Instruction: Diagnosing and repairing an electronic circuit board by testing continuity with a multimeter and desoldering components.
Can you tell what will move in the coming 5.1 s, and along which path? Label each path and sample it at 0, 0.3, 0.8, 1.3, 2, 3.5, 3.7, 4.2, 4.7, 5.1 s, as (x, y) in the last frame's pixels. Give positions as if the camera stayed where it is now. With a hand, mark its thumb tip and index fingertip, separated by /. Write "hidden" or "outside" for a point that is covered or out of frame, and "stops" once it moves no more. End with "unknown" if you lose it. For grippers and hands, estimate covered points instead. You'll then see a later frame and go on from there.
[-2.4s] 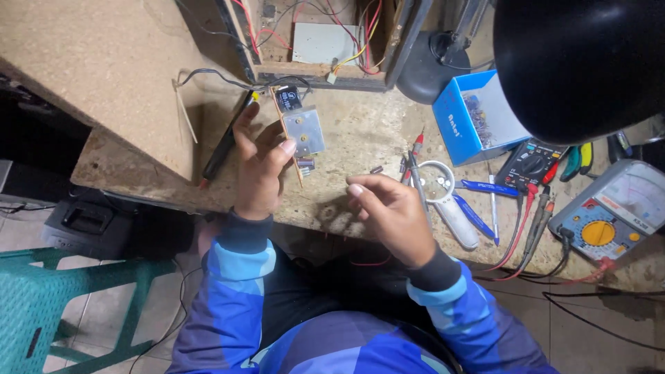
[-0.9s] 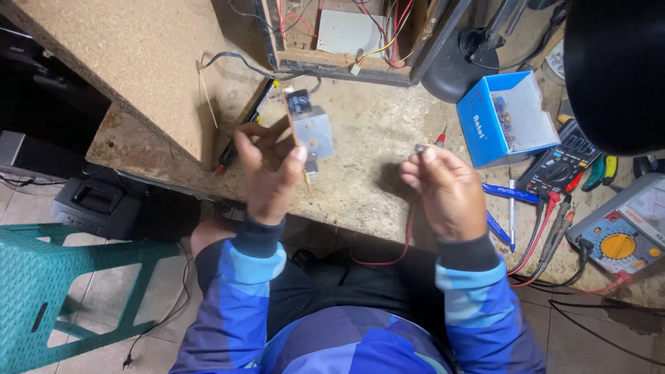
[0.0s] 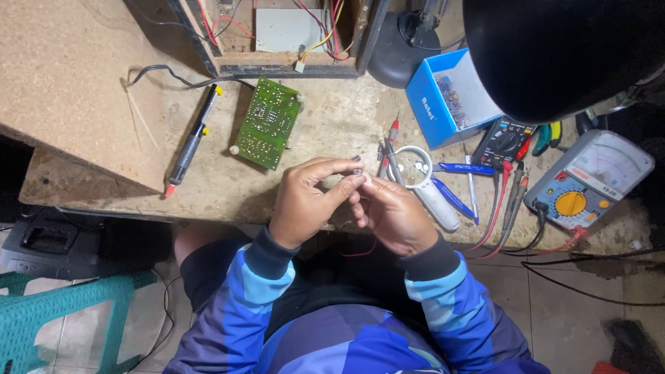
small dark capacitor: (357, 172) (344, 170) (342, 178) (340, 183) (335, 180) hidden hidden hidden hidden hidden
red and gray multimeter probe: (389, 148) (389, 148) (371, 145) (363, 136) (315, 205) (310, 195) (310, 193) (308, 188) (324, 191) (347, 200)
black and gray multimeter probe: (393, 161) (392, 163) (383, 162) (384, 148) (365, 242) (395, 173) (392, 170) (390, 167) (400, 167) (405, 170)
left hand: (362, 178)/(362, 166) (350, 179)/(343, 165) (338, 181)/(341, 184) (340, 189)/(340, 177) (325, 179)/(315, 163) (338, 197)/(331, 192) (339, 197)/(332, 192) (337, 194)/(330, 191) (338, 194)/(336, 190) (336, 199)/(336, 187)
right hand: (363, 178)/(351, 188) (381, 177)/(396, 167) (381, 168)/(388, 148) (379, 145)/(383, 127) (379, 209)/(385, 200) (369, 175)/(362, 176) (365, 174)/(360, 178) (366, 172)/(360, 178) (368, 171)/(359, 176) (368, 174)/(362, 184)

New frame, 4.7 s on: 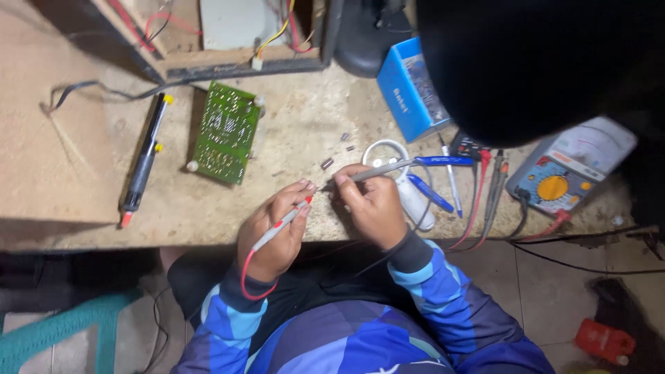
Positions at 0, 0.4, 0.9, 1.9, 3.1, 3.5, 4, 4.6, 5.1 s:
right hand: (341, 175)/(333, 181) (341, 179)/(337, 189) (347, 178)/(344, 194) (343, 178)/(339, 190) stops

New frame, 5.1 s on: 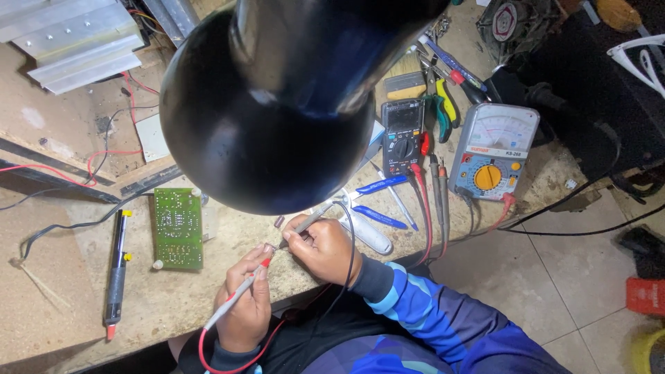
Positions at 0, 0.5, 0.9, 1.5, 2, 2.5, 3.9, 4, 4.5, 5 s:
red and gray multimeter probe: (239, 292) (239, 293) (239, 292) (239, 292) (239, 292) (240, 285) (244, 277) stops
left hand: (261, 271)/(260, 263) (261, 271)/(259, 262) (262, 271)/(260, 263) (262, 270)/(260, 263) (261, 270)/(259, 263) (265, 261)/(260, 261) (265, 255)/(260, 250) (265, 256)/(260, 251) (266, 254)/(262, 254) (271, 256)/(268, 255)

